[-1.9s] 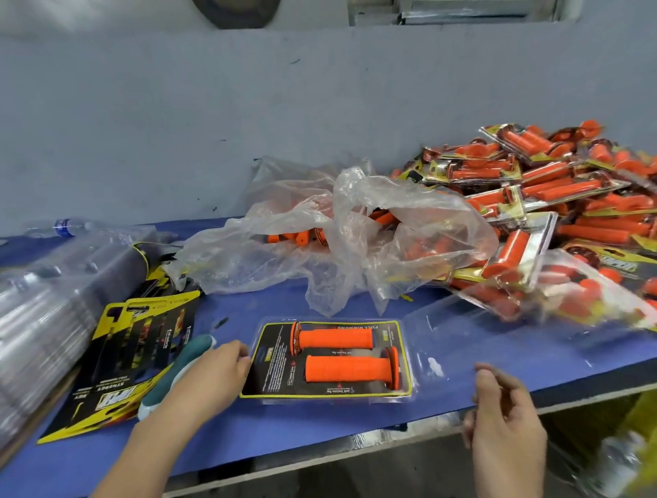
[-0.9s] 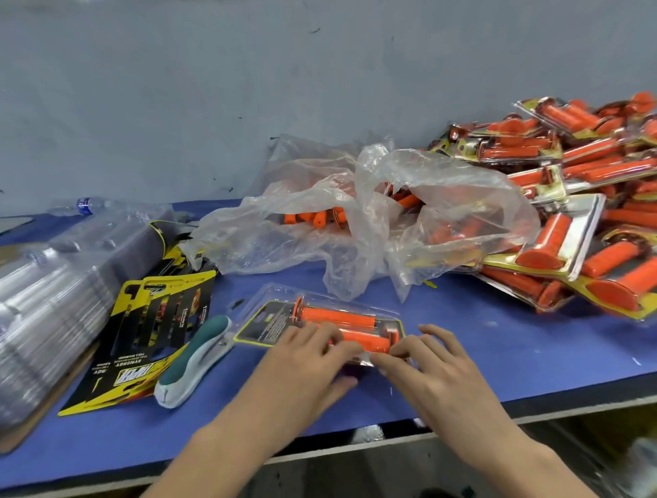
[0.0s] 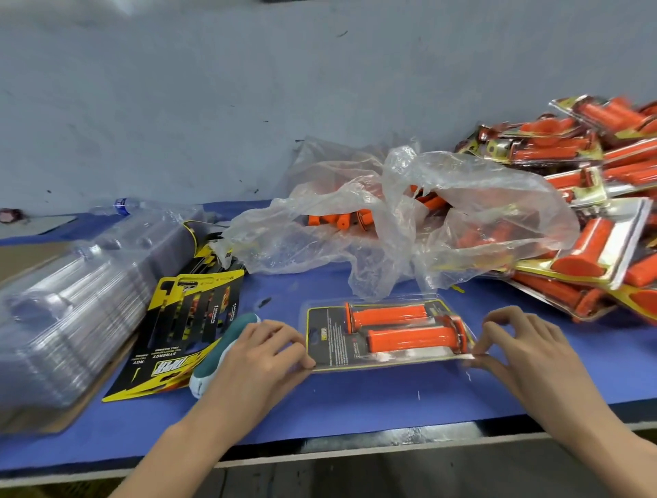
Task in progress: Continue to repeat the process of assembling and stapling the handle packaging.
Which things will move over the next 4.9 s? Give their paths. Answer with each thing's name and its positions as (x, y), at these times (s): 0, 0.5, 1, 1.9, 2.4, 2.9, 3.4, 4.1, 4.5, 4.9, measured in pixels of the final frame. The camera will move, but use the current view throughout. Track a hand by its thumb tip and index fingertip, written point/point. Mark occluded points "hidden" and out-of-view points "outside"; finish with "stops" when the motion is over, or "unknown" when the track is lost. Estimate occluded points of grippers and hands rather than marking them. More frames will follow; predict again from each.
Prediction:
orange handle grip blister package: (385, 335) (334, 335) (355, 344) (347, 349) (356, 345) (353, 344) (365, 340) (369, 342) (367, 344) (372, 356)
left hand: (312, 360)/(299, 365) (322, 373)/(329, 363) (315, 369)/(319, 370) (300, 393)/(287, 395) (299, 398)/(297, 395) (299, 396)/(295, 382) (323, 377)/(319, 378) (303, 380)/(299, 374) (353, 416)/(347, 411) (310, 385)/(310, 382)
right hand: (468, 367)/(486, 355) (371, 387)/(391, 394) (374, 389)/(385, 388) (379, 390)/(384, 391) (310, 397)/(313, 397) (374, 370)/(381, 374) (368, 375)/(374, 380) (374, 376)/(383, 383) (373, 398)/(368, 403) (387, 395)/(385, 397)

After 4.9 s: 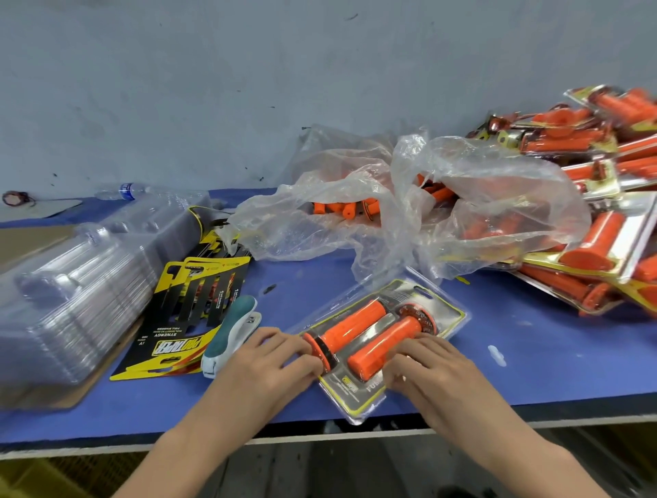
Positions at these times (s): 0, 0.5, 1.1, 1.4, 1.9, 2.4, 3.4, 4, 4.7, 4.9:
orange handle grip blister package: (378, 342) (373, 336) (383, 332) (374, 335) (372, 324) (378, 323) (383, 309) stops
teal and white stapler: (230, 335) (230, 335) (230, 335) (230, 335) (230, 335) (230, 335) (322, 367) (356, 361) (359, 372) (361, 365)
left hand: (315, 369)/(315, 365) (339, 391)/(341, 380) (344, 394)/(340, 388) (381, 396)/(381, 397) (367, 353)/(367, 355) (366, 354)/(358, 353) (337, 319)/(340, 374) (381, 317)/(378, 370) (383, 327)/(381, 369) (379, 321)/(381, 370)
right hand: (391, 380)/(389, 382) (367, 418)/(363, 412) (420, 386)/(420, 392) (416, 402)/(408, 389) (465, 361)/(446, 362) (405, 373)/(409, 374) (395, 354)/(401, 353) (389, 353)/(393, 355) (383, 374)/(382, 335) (384, 377)/(384, 329)

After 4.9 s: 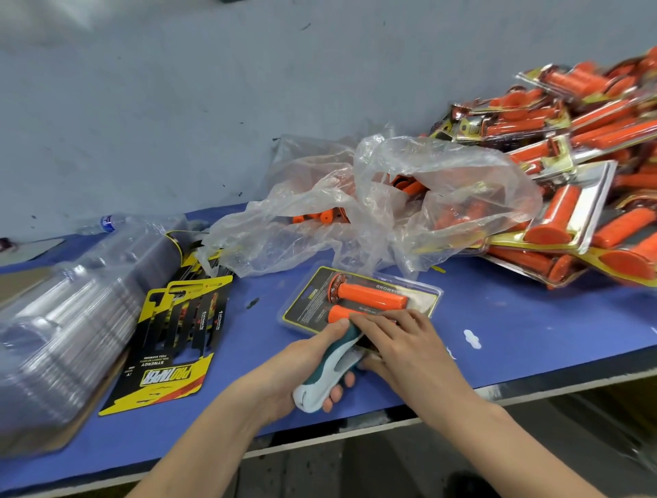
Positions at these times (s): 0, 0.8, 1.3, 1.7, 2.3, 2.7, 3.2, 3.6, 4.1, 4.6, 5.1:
orange handle grip blister package: (360, 310) (385, 304) (377, 310) (362, 275) (383, 338) (412, 347) (409, 317) (392, 317) (361, 316) (352, 317) (338, 322)
teal and white stapler: (331, 367) (224, 345) stops
left hand: (352, 321)/(361, 368) (357, 341)/(367, 337) (334, 307)/(324, 304) (306, 263)/(299, 282) (442, 387)/(420, 391) (320, 357)/(334, 330) (331, 341)/(331, 342) (327, 342)/(319, 344) (293, 334)/(289, 332) (336, 352)/(335, 358) (307, 338)/(309, 341)
right hand: (365, 374)/(360, 329) (433, 332)/(413, 328) (398, 288)/(399, 294) (385, 232)/(373, 234) (406, 316)/(400, 296) (419, 302)/(394, 292) (367, 375)/(363, 352) (372, 333)/(387, 343) (422, 337)/(437, 347) (412, 356)/(399, 340) (412, 321)/(396, 316)

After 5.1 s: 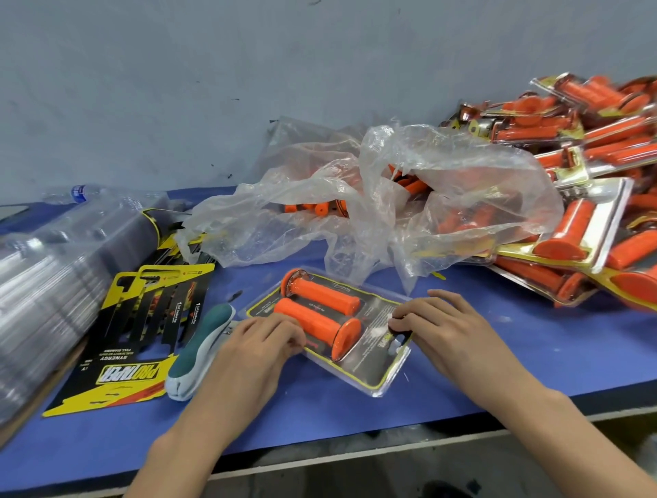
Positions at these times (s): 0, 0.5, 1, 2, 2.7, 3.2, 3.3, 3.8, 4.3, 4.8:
orange handle grip blister package: (331, 329) (342, 338) (344, 338) (344, 333) (346, 326) stops
teal and white stapler: (199, 351) (199, 351) (199, 351) (199, 351) (199, 351) (209, 343) (213, 336) (310, 427) (337, 410) (339, 404)
left hand: (295, 345)/(297, 348) (291, 348)/(299, 354) (316, 364)/(321, 357) (342, 380)/(350, 375) (352, 375)/(344, 347) (225, 348)/(202, 334) (231, 342)/(210, 331) (342, 363)/(328, 429) (364, 348)/(361, 410) (368, 343)/(366, 400)
right hand: (412, 332)/(396, 326) (427, 311)/(403, 309) (399, 312)/(392, 305) (423, 316)/(421, 326) (384, 380)/(378, 378) (384, 391)/(372, 382) (384, 390)/(371, 382) (382, 386)/(367, 380) (370, 402)/(371, 359) (371, 392)/(364, 340)

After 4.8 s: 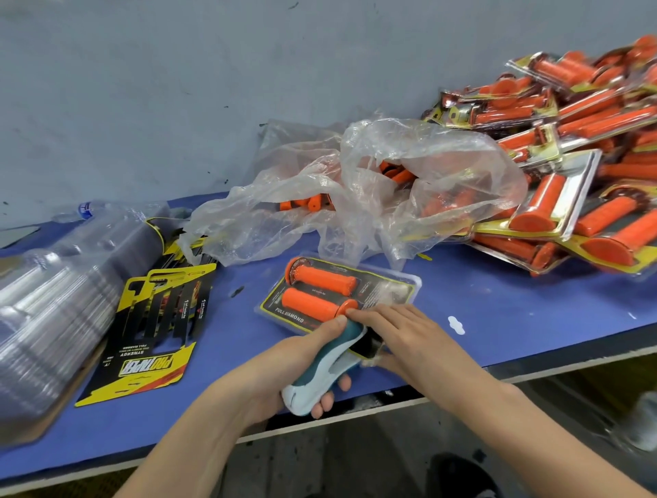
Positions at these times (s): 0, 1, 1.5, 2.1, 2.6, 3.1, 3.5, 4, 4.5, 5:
orange handle grip blister package: (339, 305) (298, 265) (331, 307) (360, 344) (365, 347) (363, 321) (373, 288) (430, 151) (546, 70) (546, 70)
teal and white stapler: (325, 367) (207, 346) stops
left hand: (352, 316)/(356, 368) (247, 242)/(254, 261) (248, 255)/(288, 259) (262, 249)/(293, 267) (277, 248)/(307, 260) (283, 262)/(313, 294) (301, 267)/(339, 296) (422, 191)/(429, 193) (576, 43)/(578, 59) (304, 191)/(319, 203)
right hand: (362, 363)/(352, 317) (389, 225)/(401, 194) (369, 261)/(338, 291) (366, 268)/(349, 290) (376, 251)/(355, 271) (393, 247)/(366, 277) (420, 236)/(386, 275) (586, 183)/(520, 195) (578, 189)/(531, 199) (424, 219)/(395, 230)

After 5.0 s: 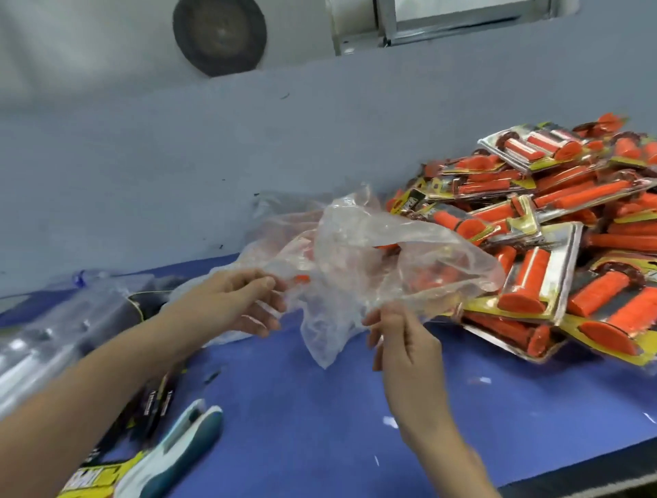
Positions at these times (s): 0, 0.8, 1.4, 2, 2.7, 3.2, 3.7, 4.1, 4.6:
empty clear plastic clamshell: hidden outside outside outside (398, 405) (384, 422) stops
black and yellow backing cards: (128, 431) (128, 431) (128, 431) (128, 431) (131, 425) (130, 419) (139, 368) (135, 419) (126, 416)
left hand: (269, 282)/(285, 294) outside outside outside (111, 395)/(113, 393) (149, 407)/(125, 425) (104, 363)/(90, 400) (155, 404)/(144, 420) (150, 406)/(138, 402)
right hand: (390, 315)/(363, 325) (238, 384)/(232, 400) (230, 400)/(218, 402) outside (347, 350)/(345, 350) (296, 328)/(289, 327) (302, 367)/(300, 355) (282, 369)/(280, 354) (286, 369)/(283, 355)

